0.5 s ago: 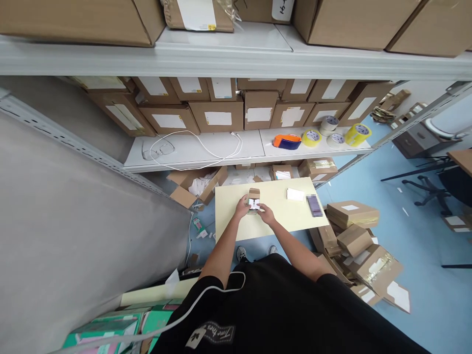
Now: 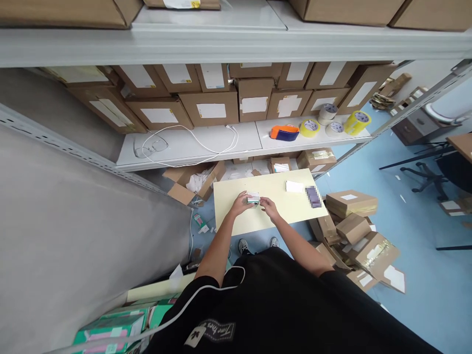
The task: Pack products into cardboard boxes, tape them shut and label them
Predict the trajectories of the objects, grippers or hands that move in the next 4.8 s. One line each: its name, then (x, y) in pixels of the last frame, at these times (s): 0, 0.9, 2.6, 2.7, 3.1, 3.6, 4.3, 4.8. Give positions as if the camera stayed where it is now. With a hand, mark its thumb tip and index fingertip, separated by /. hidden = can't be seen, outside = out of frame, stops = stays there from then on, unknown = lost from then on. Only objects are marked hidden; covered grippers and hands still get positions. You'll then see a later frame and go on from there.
small green and white product box: (253, 199) (252, 198) (231, 190) stops
orange and blue tape dispenser: (285, 133) (285, 133) (277, 134) (277, 139) (279, 163) (290, 184) (303, 206) (303, 206)
left hand: (252, 205)/(252, 199) (251, 202)/(246, 193) (259, 183)/(252, 176) (259, 183)/(251, 176) (261, 189)/(252, 182) (270, 206)/(262, 200) (257, 230)/(249, 220) outside
right hand: (260, 202)/(259, 199) (256, 202)/(256, 198) (285, 140)/(281, 136) unknown

